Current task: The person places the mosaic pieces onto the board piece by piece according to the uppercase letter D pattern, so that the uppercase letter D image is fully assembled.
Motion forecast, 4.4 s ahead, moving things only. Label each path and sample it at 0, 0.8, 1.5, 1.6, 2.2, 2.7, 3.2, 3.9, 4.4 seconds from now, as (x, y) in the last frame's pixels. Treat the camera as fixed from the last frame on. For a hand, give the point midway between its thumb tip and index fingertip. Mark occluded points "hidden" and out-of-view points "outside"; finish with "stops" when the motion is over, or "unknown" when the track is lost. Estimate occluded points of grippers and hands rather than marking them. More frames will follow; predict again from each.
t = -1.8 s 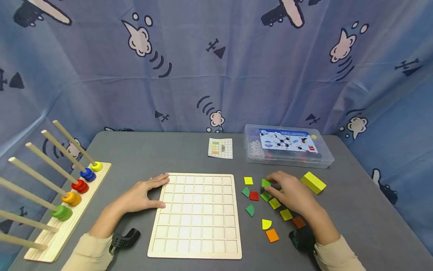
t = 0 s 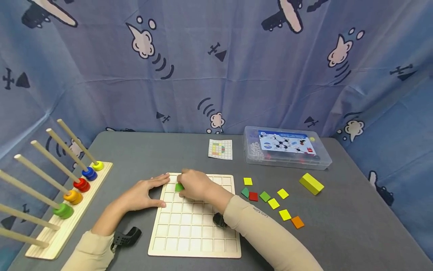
light green square tile: (265, 196) (265, 196) (265, 196) (265, 196) (263, 196) (258, 194) (227, 192) (191, 186) (189, 188)
right hand: (187, 192) (230, 184) (269, 196) (270, 197) (269, 198) (264, 196) (233, 193) (198, 187) (196, 191)

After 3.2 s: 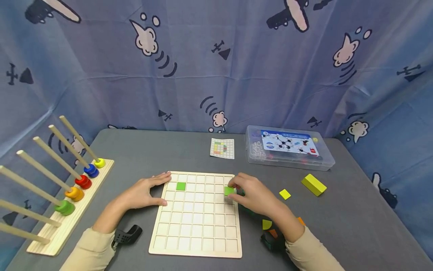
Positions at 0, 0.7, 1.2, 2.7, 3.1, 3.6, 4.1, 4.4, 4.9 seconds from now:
light green square tile: (229, 191) (193, 185) stops
yellow square tile: (250, 181) (250, 181) (250, 181) (250, 181) (250, 180) (244, 180) (218, 186) (203, 185) (200, 187)
right hand: (235, 192) (200, 186) (198, 190) (258, 180) (259, 181) (253, 179) (226, 186) (212, 185) (209, 188)

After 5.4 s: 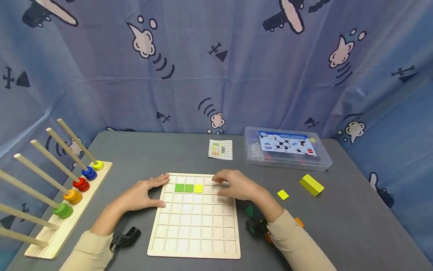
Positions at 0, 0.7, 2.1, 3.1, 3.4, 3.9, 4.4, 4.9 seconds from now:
dark green quarter-circle tile: (250, 211) (250, 211) (248, 207) (224, 196) (214, 196) (207, 197) stops
right hand: (222, 187) (256, 205) (254, 206) (231, 194) (220, 193) (212, 195) (212, 196) (220, 192)

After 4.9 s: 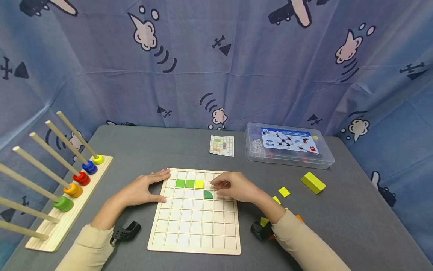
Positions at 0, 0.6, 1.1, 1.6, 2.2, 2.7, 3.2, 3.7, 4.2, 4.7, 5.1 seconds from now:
red square tile: hidden hidden (254, 194) (254, 192) (228, 204) (212, 204) (208, 205) stops
right hand: (221, 188) (254, 187) (262, 193) (261, 193) (235, 204) (219, 204) (216, 205) (222, 200) (239, 189) (252, 187) (253, 189)

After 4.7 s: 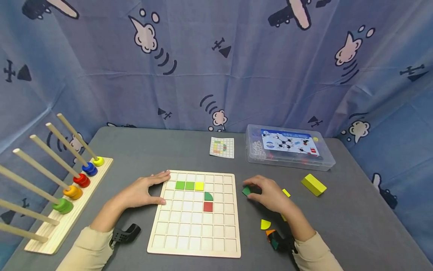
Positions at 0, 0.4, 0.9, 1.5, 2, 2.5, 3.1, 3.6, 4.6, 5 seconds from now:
dark green quarter-circle tile: (246, 191) (246, 192) (244, 193) (237, 197) (214, 217) (209, 218) stops
right hand: (252, 189) (253, 191) (253, 193) (243, 197) (220, 216) (216, 216) (213, 215) (220, 210) (267, 221) (267, 226)

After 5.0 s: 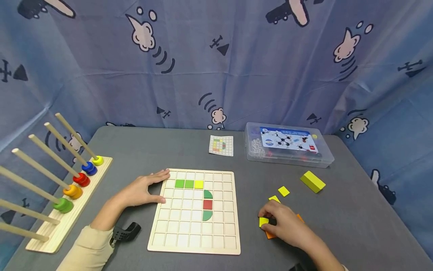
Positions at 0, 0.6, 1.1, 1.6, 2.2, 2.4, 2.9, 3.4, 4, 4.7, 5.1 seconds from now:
yellow quarter-circle tile: (263, 221) (261, 219) (258, 218) (240, 218) (208, 223) (200, 225) (196, 227) stops
right hand: (266, 223) (264, 220) (262, 218) (244, 218) (213, 223) (206, 225) (202, 226) (202, 227) (206, 223) (218, 224) (253, 224)

